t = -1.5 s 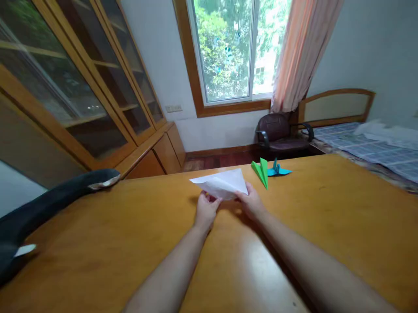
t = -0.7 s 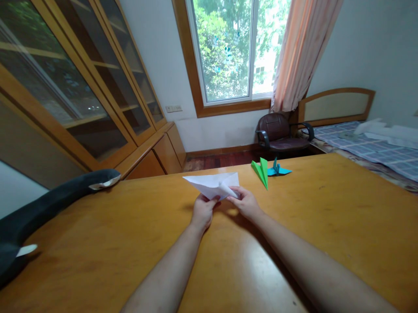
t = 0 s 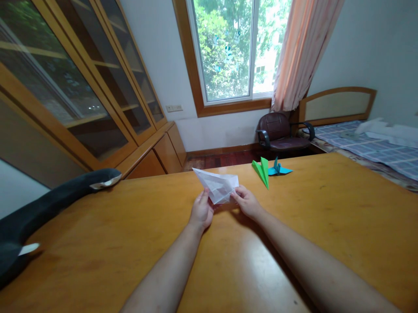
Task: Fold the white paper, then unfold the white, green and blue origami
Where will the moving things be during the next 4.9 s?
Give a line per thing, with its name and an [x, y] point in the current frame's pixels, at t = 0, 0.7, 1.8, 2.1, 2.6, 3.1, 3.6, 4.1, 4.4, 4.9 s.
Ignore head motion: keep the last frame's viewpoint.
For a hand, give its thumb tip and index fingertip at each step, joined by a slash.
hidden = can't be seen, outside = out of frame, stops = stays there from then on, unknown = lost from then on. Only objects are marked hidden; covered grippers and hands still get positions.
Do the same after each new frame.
left hand: [209, 187]/[213, 187] [215, 191]/[222, 192] [230, 204]/[226, 206] [230, 204]/[226, 207] [230, 204]/[226, 205] [230, 202]/[226, 197] stops
right hand: [231, 193]/[228, 196] [231, 194]/[227, 196] [231, 197]/[226, 193] [230, 196]/[226, 196] [228, 199]/[225, 197] stops

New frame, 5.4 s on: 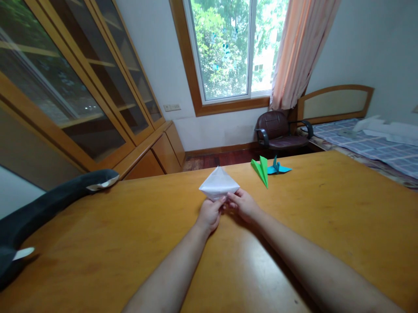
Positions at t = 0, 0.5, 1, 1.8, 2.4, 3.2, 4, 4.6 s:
white folded paper: [219, 183] [231, 178] [224, 187] [226, 187] [225, 186] [224, 192] [224, 186] [223, 185]
left hand: [227, 198]/[226, 194] [222, 193]/[210, 184] [220, 193]/[214, 187] [219, 197]/[221, 189] [222, 197]/[224, 187] [221, 200]/[228, 195] [219, 199]/[224, 190] [225, 198]/[227, 192]
right hand: [227, 194]/[225, 194] [239, 183]/[238, 182] [233, 188]/[232, 190] [227, 195]/[227, 188] [227, 200]/[225, 190] [229, 206]/[225, 193] [225, 200]/[224, 193] [224, 200]/[224, 192]

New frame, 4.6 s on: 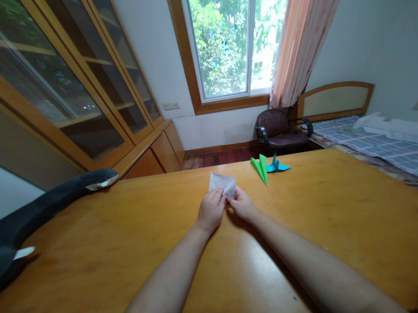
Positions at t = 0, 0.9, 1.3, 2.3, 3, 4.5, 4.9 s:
white folded paper: [223, 183] [225, 186] [232, 179] [229, 183] [228, 182] [223, 189] [224, 187]
left hand: [225, 196]/[226, 190] [223, 197]/[228, 194] [218, 196]/[217, 187] [223, 192]/[223, 193] [229, 196]/[225, 191] [232, 204]/[227, 196] [232, 201]/[227, 193]
right hand: [223, 199]/[224, 190] [224, 196]/[225, 195] [235, 185]/[234, 181] [234, 185]/[231, 185] [232, 189]/[229, 185] [230, 197]/[225, 197] [228, 196]/[220, 188]

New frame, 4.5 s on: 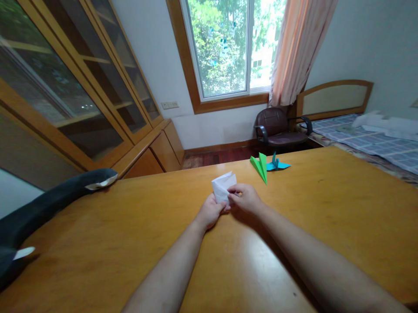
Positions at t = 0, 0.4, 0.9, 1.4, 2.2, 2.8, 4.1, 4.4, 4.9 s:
left hand: [232, 203]/[227, 195] [232, 200]/[227, 192] [231, 200]/[226, 186] [233, 203]/[230, 191] [235, 205]/[231, 188] [238, 204]/[233, 190] stops
right hand: [230, 195]/[225, 195] [227, 194]/[220, 187] [226, 194]/[219, 185] [223, 194]/[222, 194] [226, 192]/[220, 189] [223, 193]/[220, 194] [223, 196]/[218, 192] [225, 192]/[222, 195] [225, 192]/[222, 194]

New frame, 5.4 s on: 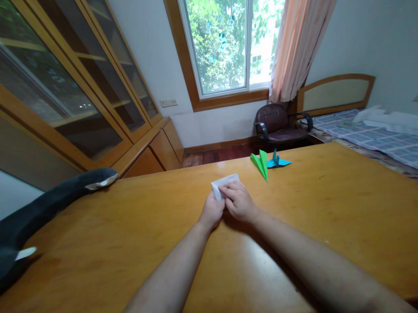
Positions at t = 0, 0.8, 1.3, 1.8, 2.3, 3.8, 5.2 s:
left hand: [231, 194]/[230, 189] [228, 195]/[223, 187] [227, 194]/[224, 187] [221, 188]/[219, 186] [217, 186]/[216, 183] [210, 185]/[209, 187] [214, 188]/[212, 184]
right hand: [226, 197]/[217, 190] [227, 193]/[224, 191] [228, 192]/[224, 193] [226, 193]/[222, 191] [226, 191]/[225, 187] [231, 189]/[235, 183] [228, 192]/[228, 193]

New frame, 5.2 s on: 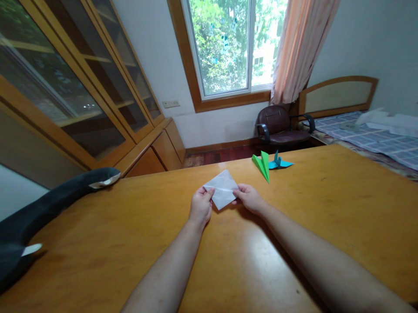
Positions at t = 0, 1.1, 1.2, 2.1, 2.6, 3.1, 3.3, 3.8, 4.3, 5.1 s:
white folded paper: [222, 190] [220, 184] [223, 189] [228, 193] [228, 191] [224, 191] [223, 189] [223, 184] [221, 185] [228, 200]
left hand: [216, 188]/[214, 185] [219, 191]/[216, 188] [221, 195]/[218, 191] [219, 198]/[221, 198] [219, 200]/[222, 188] [230, 200]/[230, 194] [228, 199]/[227, 194] [224, 189]/[227, 187] [222, 190]/[222, 186] [227, 196]/[225, 192]
right hand: [230, 192]/[229, 194] [243, 182]/[241, 177] [241, 182]/[241, 174] [237, 194]/[234, 194] [240, 190]/[235, 188] [232, 197]/[230, 196] [231, 196]/[231, 196] [229, 189]/[230, 195] [225, 191]/[225, 196] [227, 189]/[226, 190]

